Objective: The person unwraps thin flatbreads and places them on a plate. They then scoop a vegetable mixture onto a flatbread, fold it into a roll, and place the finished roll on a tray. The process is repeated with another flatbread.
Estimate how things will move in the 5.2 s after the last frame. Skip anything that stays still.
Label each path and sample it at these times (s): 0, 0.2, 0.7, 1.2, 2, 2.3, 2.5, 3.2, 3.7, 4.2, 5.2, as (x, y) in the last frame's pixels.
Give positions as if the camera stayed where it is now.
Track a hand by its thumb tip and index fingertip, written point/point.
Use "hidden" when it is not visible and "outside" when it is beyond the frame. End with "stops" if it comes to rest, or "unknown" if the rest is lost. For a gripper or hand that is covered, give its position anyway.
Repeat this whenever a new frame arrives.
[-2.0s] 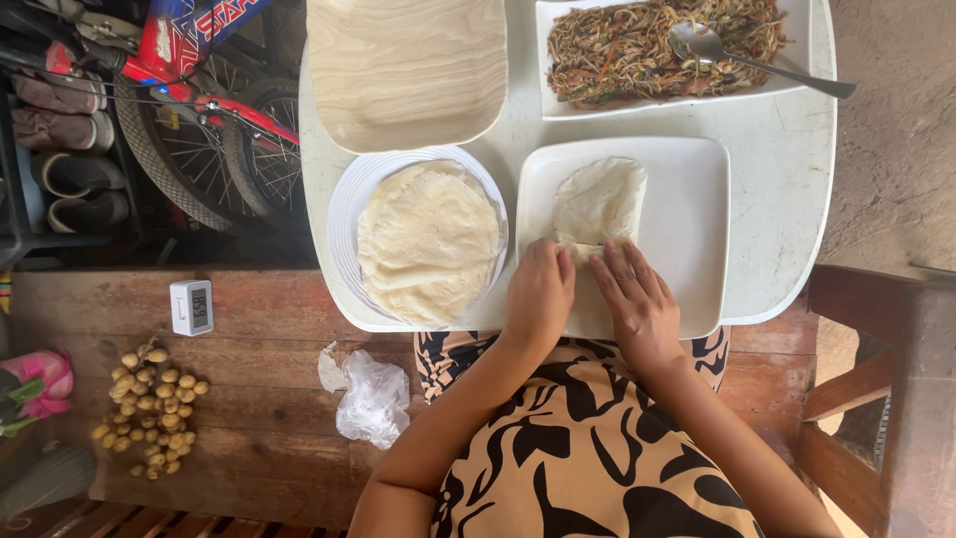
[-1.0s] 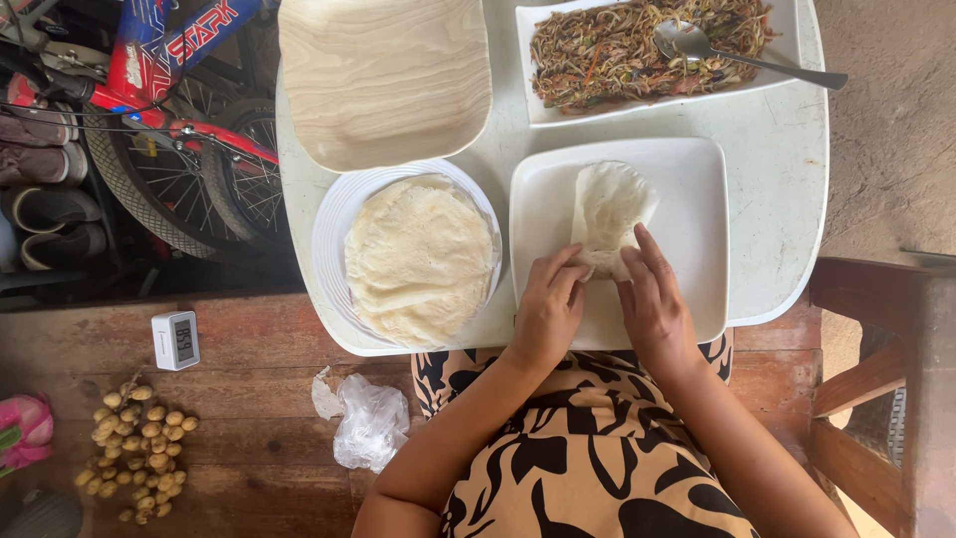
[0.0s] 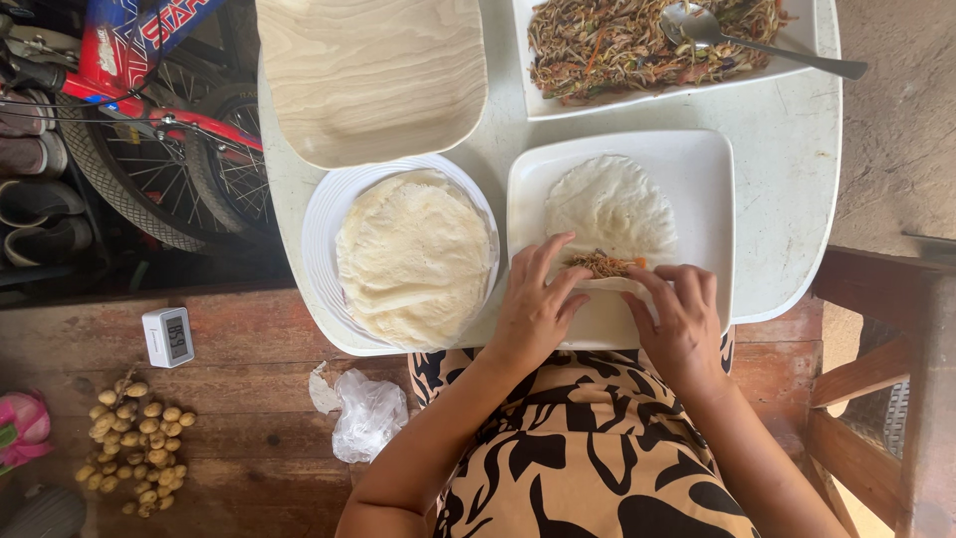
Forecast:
thin flatbread wrapper with vegetable filling: (609, 229) (608, 229) (607, 219) (606, 226) (606, 224) (607, 224) (610, 223) (610, 225) (604, 221) (596, 218) (578, 230)
left hand: (589, 299)/(586, 273) (589, 294)/(581, 284) (591, 246)/(589, 238) (588, 288)/(588, 257) (598, 282)/(593, 259) (588, 268)/(614, 240) (597, 270)/(619, 251) (621, 271)/(627, 252) (615, 272)/(618, 251) (603, 275)/(608, 232) (546, 261)/(530, 242)
right hand: (624, 294)/(631, 266) (633, 291)/(636, 283) (615, 269)/(621, 254) (607, 287)/(611, 263) (616, 281)/(621, 259) (620, 263)/(635, 245) (652, 254)/(675, 241) (650, 264)/(666, 265) (627, 261)/(657, 245) (613, 275)/(609, 259) (613, 278)/(603, 262)

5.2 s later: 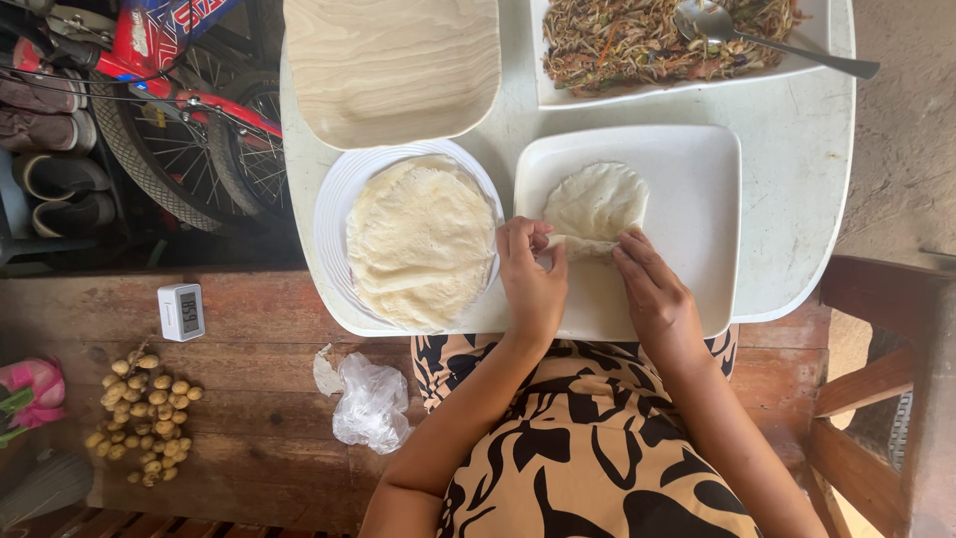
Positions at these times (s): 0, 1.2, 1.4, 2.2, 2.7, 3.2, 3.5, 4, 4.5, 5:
left hand: (561, 247)/(547, 227) (564, 250)/(511, 202) (568, 251)/(542, 205) (569, 251)/(537, 256) (577, 253)/(554, 235) (574, 264)/(582, 243) (581, 271)/(590, 231) (568, 274)/(595, 235) (569, 270)/(594, 243) (577, 253)/(596, 235)
right hand: (628, 266)/(619, 249) (634, 265)/(618, 247) (630, 265)/(618, 248) (627, 262)/(618, 248) (631, 269)/(613, 249) (625, 269)/(616, 244) (625, 259)/(627, 245) (626, 271)/(615, 249) (653, 280)/(621, 247) (631, 259)/(627, 246)

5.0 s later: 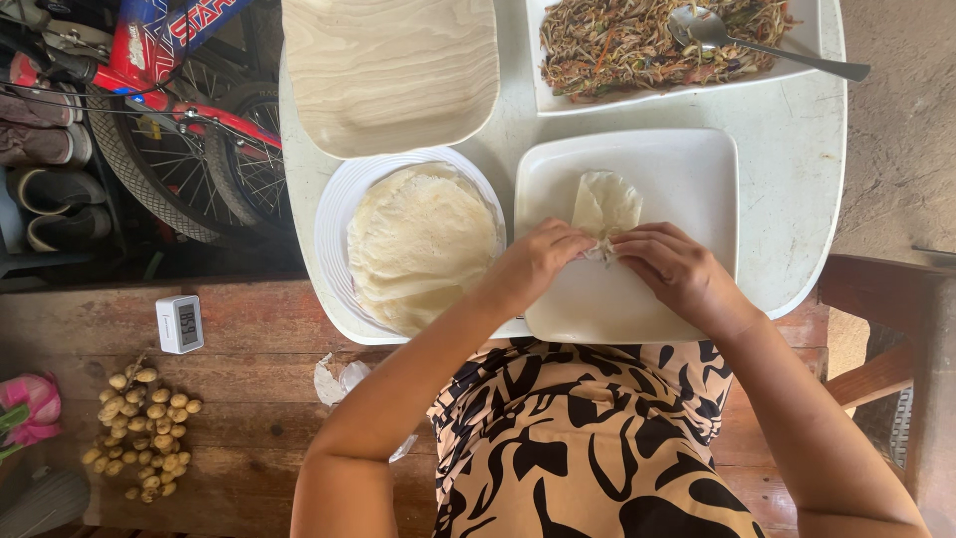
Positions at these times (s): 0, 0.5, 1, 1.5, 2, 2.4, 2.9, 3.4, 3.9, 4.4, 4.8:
thin flatbread wrapper with vegetable filling: (605, 221) (603, 218) (604, 213) (607, 205) (601, 207) (606, 204) (605, 195) (604, 197) (610, 190) (609, 204) (604, 201)
left hand: (571, 258)/(589, 240) (585, 236)/(586, 222) (587, 241)/(590, 215) (577, 250)/(584, 226) (581, 237)/(591, 217) (587, 226)/(599, 204) (592, 211)/(598, 198) (586, 214)/(598, 185) (588, 197)/(607, 168) (604, 221)/(617, 183) (603, 216)/(582, 182)
right hand: (625, 263)/(620, 251) (617, 250)/(614, 234) (619, 238)/(615, 224) (612, 253)/(609, 221) (615, 248)/(613, 223) (619, 233)/(618, 215) (615, 230)/(611, 201) (619, 220)/(612, 186) (628, 203)/(625, 185) (641, 205)/(623, 199) (625, 217)/(644, 195)

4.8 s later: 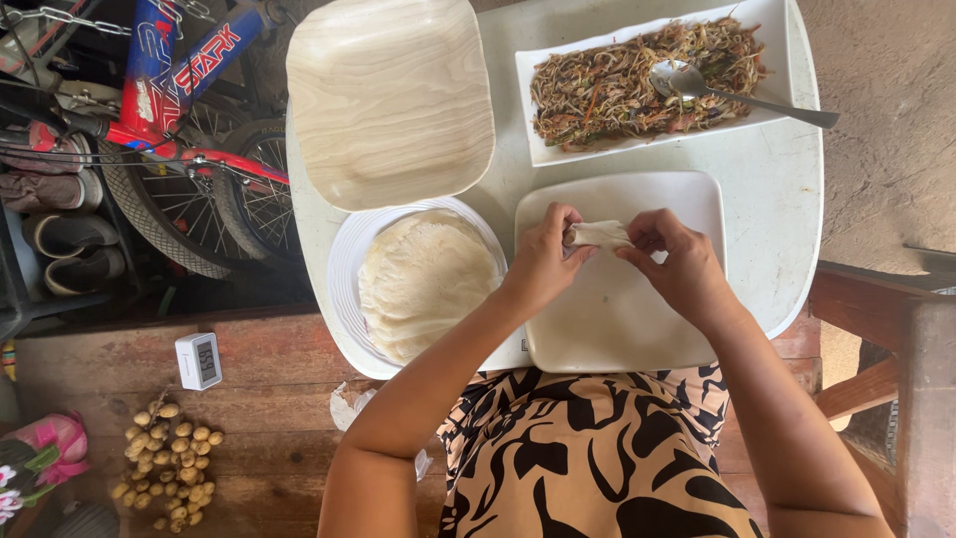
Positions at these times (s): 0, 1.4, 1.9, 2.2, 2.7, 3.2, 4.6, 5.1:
left hand: (599, 248)/(577, 216) (586, 285)/(601, 258) (593, 290)/(610, 260) (596, 287)/(605, 269) (589, 289)/(572, 272) (578, 285)/(576, 266) (585, 289)/(583, 248) (588, 264)/(586, 253)
right hand: (620, 251)/(637, 229) (607, 244)/(614, 237) (608, 246)/(612, 242) (622, 232)/(628, 224) (608, 288)/(608, 266) (609, 290)/(600, 271) (613, 292)/(608, 261) (620, 271)/(614, 254)

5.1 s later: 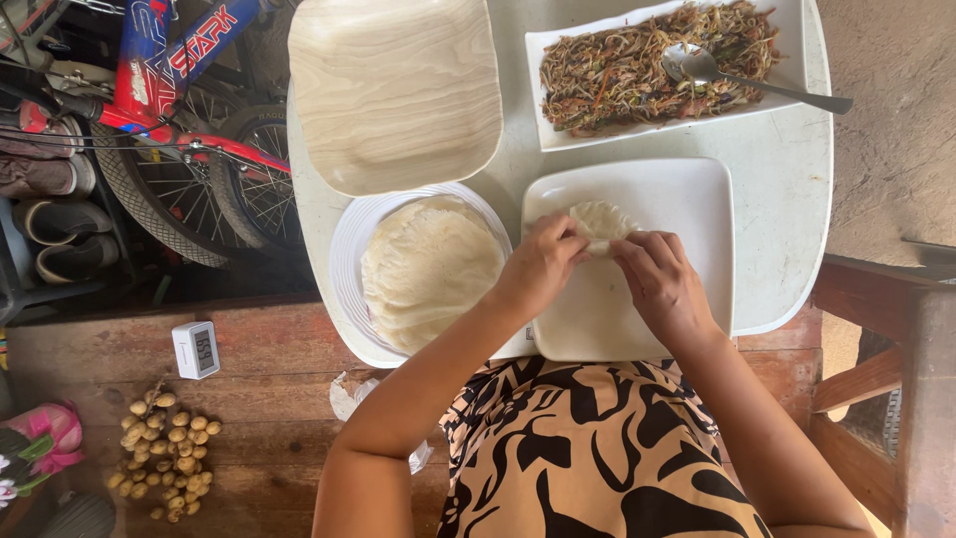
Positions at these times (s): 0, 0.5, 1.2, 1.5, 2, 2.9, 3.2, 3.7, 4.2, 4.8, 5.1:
thin flatbread wrapper with vegetable filling: (599, 232) (599, 225) (600, 218) (599, 209) (624, 209) (579, 209) (579, 210) (564, 202) (553, 195) (563, 205) (580, 213)
metal spoon: (748, 82) (748, 82) (748, 82) (748, 82) (748, 82) (748, 82) (748, 82) (737, 65) (660, 114) (673, 99) (703, 126)
left hand: (587, 256)/(586, 245) (588, 230)/(581, 224) (582, 223)/(586, 212) (587, 230)/(587, 191) (602, 226)/(615, 190) (571, 217)/(563, 185) (565, 217)/(566, 197) (554, 207)/(556, 193) (537, 201)/(540, 186) (555, 212)/(555, 192) (574, 223)/(577, 198)
right hand: (619, 263)/(614, 245) (634, 259)/(612, 231) (626, 235)/(617, 213) (617, 229)/(614, 194) (635, 218)/(634, 195) (609, 212)/(601, 202) (692, 175)/(718, 137) (823, 75)/(825, 61) (723, 128)/(710, 125) (750, 83)/(737, 91) (837, 104)/(824, 114)

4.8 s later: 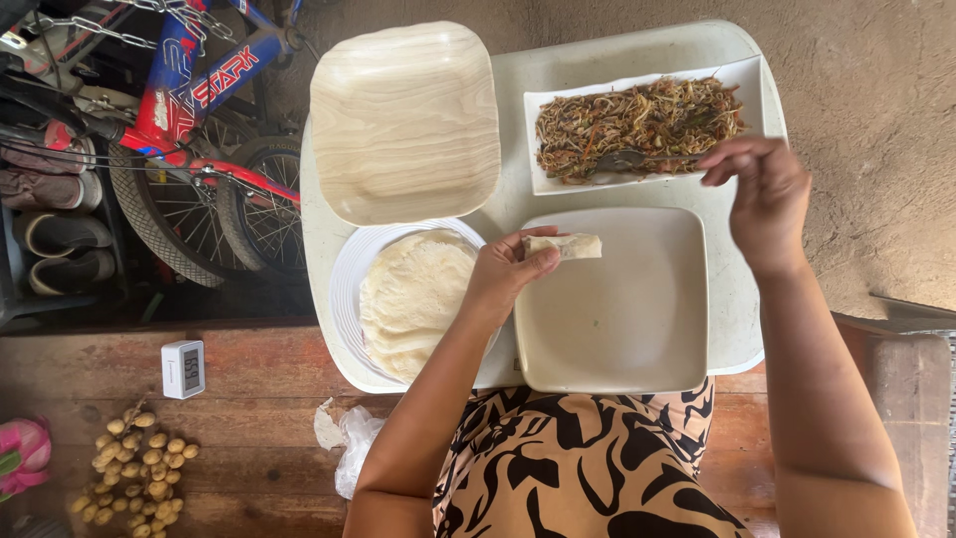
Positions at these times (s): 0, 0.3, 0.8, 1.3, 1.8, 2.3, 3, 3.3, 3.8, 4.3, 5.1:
thin flatbread wrapper with vegetable filling: (565, 247) (580, 255) (583, 259) (584, 264) (587, 273) (589, 273) (583, 264) (582, 262) stops
metal spoon: (669, 158) (695, 185) (648, 235) (649, 237) (668, 231) (654, 231) (665, 175) (654, 179) (670, 228) (698, 203) (689, 161)
left hand: (557, 253)/(558, 233) (574, 264)/(578, 240) (572, 260)/(570, 250) (573, 268)/(572, 247) (579, 281)/(580, 253) (581, 283)/(581, 260) (575, 273)/(580, 252) (574, 267)/(576, 247) (577, 269)/(577, 246) (581, 267)/(585, 246) (578, 265)/(576, 257)
right hand: (738, 149)/(727, 155) (815, 175)/(803, 182) (752, 221)/(746, 224) (751, 223)/(745, 228) (772, 200)/(763, 205) (750, 205)/(742, 210) (713, 178)/(702, 179) (706, 211)/(679, 206) (776, 208)/(768, 213) (809, 193)/(798, 197) (761, 152)/(759, 156)

